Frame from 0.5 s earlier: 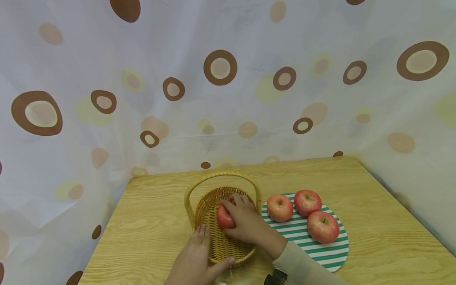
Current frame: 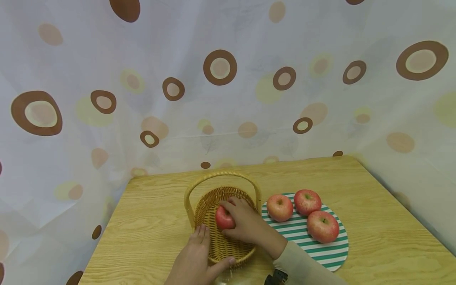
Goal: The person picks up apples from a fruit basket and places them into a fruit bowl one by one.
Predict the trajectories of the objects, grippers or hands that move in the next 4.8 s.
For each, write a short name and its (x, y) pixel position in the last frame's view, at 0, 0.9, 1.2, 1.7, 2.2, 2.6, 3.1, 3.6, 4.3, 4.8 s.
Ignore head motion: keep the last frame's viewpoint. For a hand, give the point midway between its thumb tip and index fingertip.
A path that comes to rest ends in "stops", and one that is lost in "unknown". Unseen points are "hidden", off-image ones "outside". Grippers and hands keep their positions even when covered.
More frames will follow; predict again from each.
red apple: (227, 217) (227, 222) (230, 225) (237, 229) (249, 230) (264, 231) (283, 232) (290, 234) stops
right hand: (225, 213) (226, 219) (228, 222) (234, 225) (247, 227) (262, 228) (277, 227) (284, 230) stops

